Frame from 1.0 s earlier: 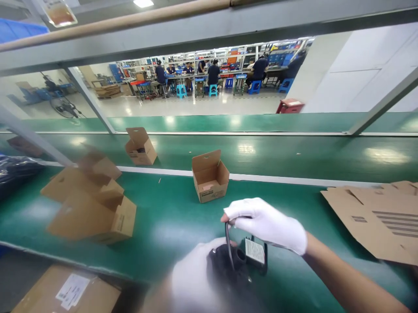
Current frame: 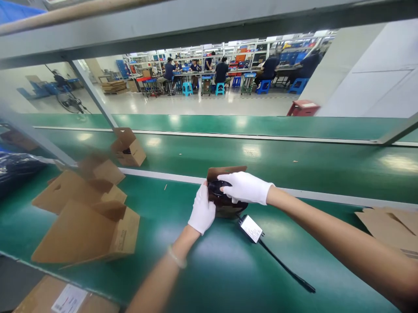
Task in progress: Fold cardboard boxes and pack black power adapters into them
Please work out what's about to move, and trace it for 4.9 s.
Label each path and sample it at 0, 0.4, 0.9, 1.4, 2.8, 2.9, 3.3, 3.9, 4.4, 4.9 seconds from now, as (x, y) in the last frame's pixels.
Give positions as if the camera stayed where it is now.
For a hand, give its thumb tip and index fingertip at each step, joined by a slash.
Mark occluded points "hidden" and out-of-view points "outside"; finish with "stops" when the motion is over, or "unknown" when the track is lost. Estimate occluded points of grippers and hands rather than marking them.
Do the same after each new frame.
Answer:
small brown cardboard box: (227, 193) (229, 194) (232, 198) (228, 203) (227, 198) (227, 198) (226, 198) (223, 200) (224, 200) (229, 213)
black power adapter unit with cable: (225, 196) (224, 195) (228, 201) (229, 222) (250, 273) (255, 276) (259, 233) (246, 199) (247, 198) (234, 207)
left hand: (210, 201)/(205, 182) (209, 201)/(206, 184) (209, 203)/(205, 188) (209, 216)/(205, 199) (240, 223)/(235, 206) (240, 222)/(235, 206) (244, 227)/(239, 220) (246, 219)/(239, 216) (248, 228)/(242, 218) unknown
right hand: (223, 187)/(217, 184) (227, 188)/(227, 192) (222, 196)/(226, 199) (224, 215)/(226, 215) unknown

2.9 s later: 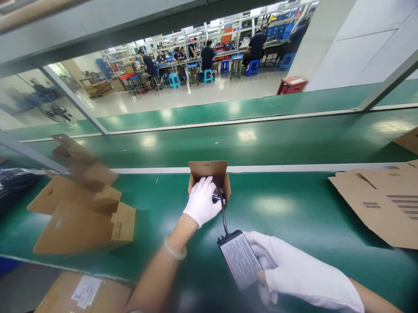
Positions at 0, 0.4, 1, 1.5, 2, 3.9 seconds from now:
small brown cardboard box: (209, 180) (208, 180) (205, 182) (206, 183) (210, 193) (204, 180)
black power adapter unit with cable: (230, 239) (229, 204) (213, 175) (212, 172) (206, 184) hidden
left hand: (221, 199)/(217, 186) (224, 202)/(221, 197) stops
right hand: (253, 278)/(231, 250) (237, 217)/(226, 200) (219, 183)/(218, 172) (218, 180)/(217, 170) (228, 189)/(226, 183) unknown

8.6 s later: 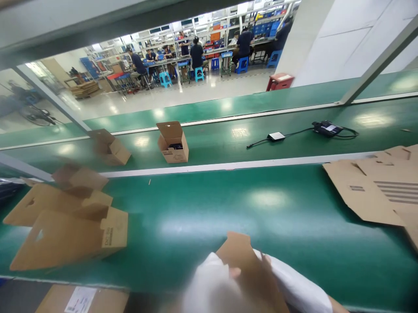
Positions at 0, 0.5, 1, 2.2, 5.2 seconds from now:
small brown cardboard box: (248, 276) (248, 296) (237, 300) (206, 211) (170, 201)
black power adapter unit with cable: (328, 130) (328, 130) (328, 130) (328, 130) (201, 243)
left hand: (225, 308)/(239, 267) (222, 283)/(233, 251) outside/(223, 255) (186, 203)/(192, 199) (211, 291)/(207, 231)
right hand: (260, 260)/(239, 253) (270, 279)/(238, 267) (249, 300)/(242, 283) (219, 188)/(209, 175) unknown

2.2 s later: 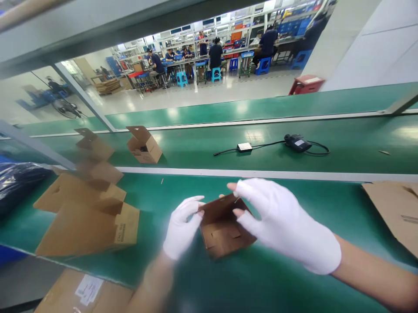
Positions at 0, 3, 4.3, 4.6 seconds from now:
small brown cardboard box: (225, 226) (188, 212) (203, 200) (203, 201)
black power adapter unit with cable: (297, 143) (222, 264) hidden (206, 211)
left hand: (202, 212)/(208, 209) outside/(227, 250) (186, 206)/(181, 188) (184, 207)/(181, 190)

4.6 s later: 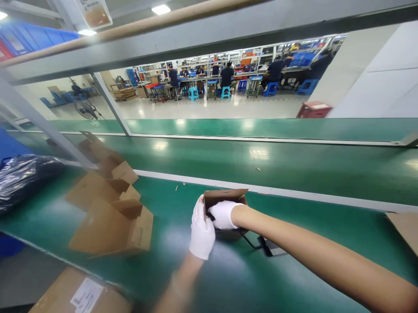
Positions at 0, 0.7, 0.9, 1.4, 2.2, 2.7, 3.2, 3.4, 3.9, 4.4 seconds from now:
small brown cardboard box: (225, 214) (224, 213) (225, 212) (228, 216) (237, 217) (237, 218) (236, 216) (238, 215) stops
black power adapter unit with cable: (229, 224) (255, 248) (279, 263) (267, 220) (231, 224) (229, 224) (229, 222) (231, 221) (227, 221) (235, 220)
left hand: (204, 218)/(201, 200) (236, 238)/(227, 216) (239, 238)/(228, 213) (251, 242)/(239, 230) (220, 247)/(210, 218) (232, 243)/(222, 202) (234, 241)/(219, 201) (235, 243)/(214, 200) (233, 244)/(224, 204) (234, 241)/(227, 205)
right hand: (216, 224)/(216, 220) (316, 294)/(291, 280) outside (277, 229)/(263, 201) (253, 223)/(244, 222) (242, 225)/(235, 218) (238, 222)/(235, 215) (244, 218)/(239, 221) (245, 227)/(242, 232) (263, 241)/(238, 223)

